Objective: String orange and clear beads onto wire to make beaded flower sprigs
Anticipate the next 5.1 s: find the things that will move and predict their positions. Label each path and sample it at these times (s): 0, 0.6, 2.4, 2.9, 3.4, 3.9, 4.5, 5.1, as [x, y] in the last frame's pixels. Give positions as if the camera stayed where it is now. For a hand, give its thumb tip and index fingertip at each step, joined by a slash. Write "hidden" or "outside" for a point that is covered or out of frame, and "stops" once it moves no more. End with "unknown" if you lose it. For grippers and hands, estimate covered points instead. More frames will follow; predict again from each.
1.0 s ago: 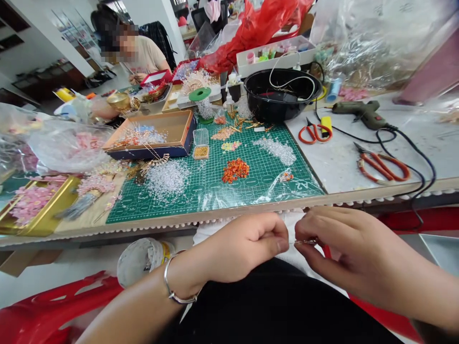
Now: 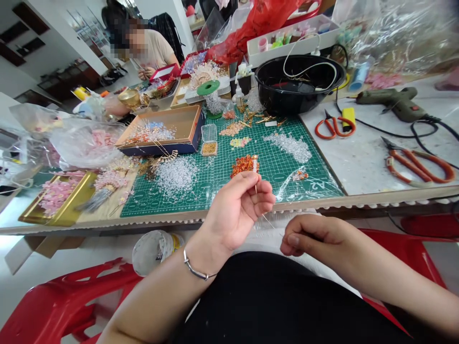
wire strung with orange and clear beads: [255, 170] [266, 183] [273, 193] [302, 223] [318, 222] [314, 214] [312, 221] [311, 215]
left hand: [259, 175]/[259, 180] [270, 192]/[267, 200] [283, 208]/[271, 213] [296, 228]/[289, 234] [276, 138]/[278, 145] [312, 175]/[302, 182] [314, 177]/[305, 186] [313, 177]/[306, 188]
right hand: [285, 239]/[287, 252] [303, 236]/[290, 228] [316, 235]/[303, 218] [360, 184]/[358, 209] [330, 184]/[329, 209] [329, 181]/[332, 210] [329, 199]/[336, 228] [325, 200]/[335, 230]

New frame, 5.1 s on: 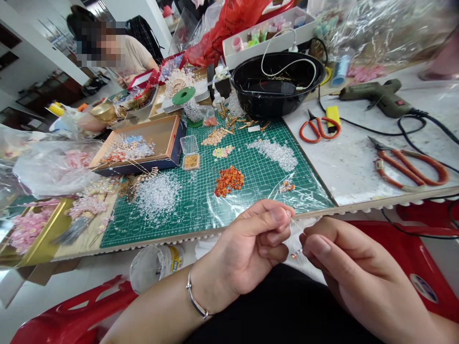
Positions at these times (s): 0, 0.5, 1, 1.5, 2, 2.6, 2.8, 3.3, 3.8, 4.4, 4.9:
wire strung with orange and clear beads: [294, 255] [300, 258] [315, 249] [320, 245] [312, 259] [297, 258] [293, 258] [285, 258] [290, 262] [295, 267] [289, 267]
left hand: [291, 213]/[286, 223] [316, 234]/[318, 231] [267, 154]/[268, 164] [305, 205]/[293, 204] [296, 230]/[290, 235] [303, 261]/[301, 263] [279, 262]/[282, 267] [237, 187]/[240, 190] [241, 189]/[243, 194] [261, 200]/[262, 203] [273, 229]/[264, 231]
right hand: [308, 239]/[323, 273] [306, 233]/[295, 236] [320, 228]/[319, 242] [328, 225]/[337, 254] [316, 250]/[326, 278] [293, 254]/[295, 268] [277, 256]/[281, 270] [281, 232]/[284, 250] [283, 226]/[292, 246] [289, 229]/[298, 251] [284, 246]/[299, 273]

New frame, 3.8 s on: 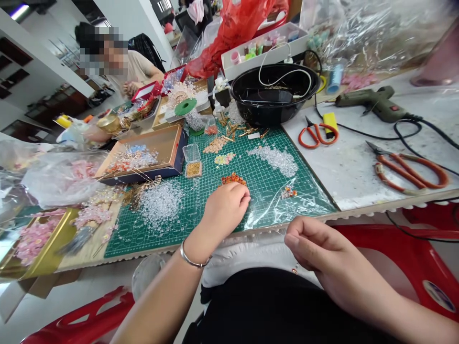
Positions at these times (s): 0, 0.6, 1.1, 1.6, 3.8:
wire strung with orange and clear beads: [295, 269] [300, 275] [294, 275] [295, 287] [286, 296]
orange bead: hidden hidden [274, 238] [284, 257] hidden
left hand: [243, 196]/[246, 201] [263, 207]/[265, 210] [277, 237]/[267, 239] [289, 265]/[274, 249] [215, 178]/[217, 182]
right hand: [287, 233]/[296, 254] [293, 236]/[303, 259] [288, 254]/[304, 281] [288, 265]/[303, 290] [274, 253]/[296, 274]

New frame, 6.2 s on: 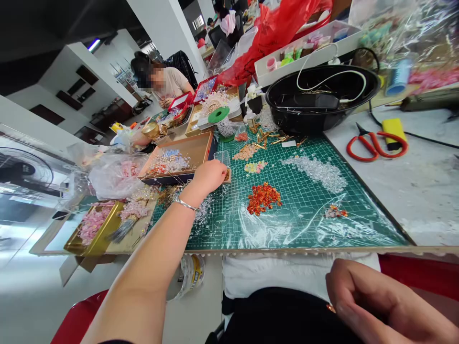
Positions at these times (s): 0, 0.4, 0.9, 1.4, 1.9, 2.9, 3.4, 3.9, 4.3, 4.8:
wire strung with orange and clear beads: hidden [345, 328] outside outside outside outside [328, 337] [295, 295] [301, 314] [309, 325]

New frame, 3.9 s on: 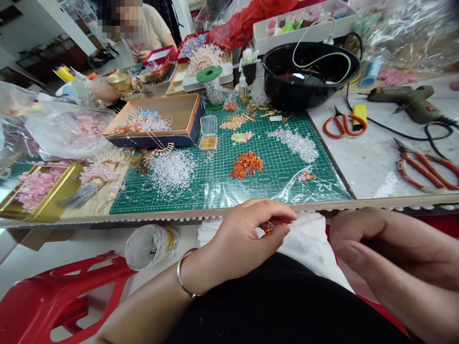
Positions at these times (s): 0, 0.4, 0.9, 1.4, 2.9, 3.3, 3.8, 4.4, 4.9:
wire strung with orange and clear beads: [274, 226] [278, 235] [284, 242] [287, 250] [327, 244] [316, 238] [318, 240] [319, 241] [313, 237]
left hand: [291, 232]/[298, 226] [305, 251]/[288, 222] [309, 254]/[296, 229] [303, 254]/[309, 243] [340, 248]/[329, 236] [320, 234]/[316, 227] [326, 239]/[319, 234] [326, 239]/[319, 236] [320, 233]/[308, 235]
right hand: [333, 241]/[344, 256] [321, 253]/[322, 263] [321, 261]/[330, 276] [306, 248]/[315, 259] [331, 239]/[336, 257] [318, 242]/[327, 258] [324, 242]/[328, 261] [320, 247]/[326, 251] [315, 241]/[317, 244]

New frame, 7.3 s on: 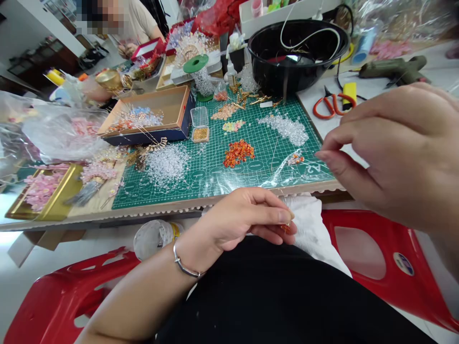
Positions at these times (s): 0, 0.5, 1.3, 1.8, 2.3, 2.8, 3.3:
wire strung with orange and clear beads: [285, 224] [284, 229] [278, 193] [282, 210] [292, 201] [292, 207] [282, 211]
left hand: [302, 218]/[290, 220] [305, 222]/[291, 227] [282, 183]/[281, 189] [287, 198]/[283, 204] [289, 187]/[292, 194] [296, 192]/[291, 200] [287, 195]/[284, 203]
right hand: [330, 158]/[325, 161] [328, 211]/[305, 216] [270, 201]/[277, 220] [286, 218]/[303, 238] [294, 208]/[293, 228] [289, 216]/[295, 238] [296, 230]/[289, 210]

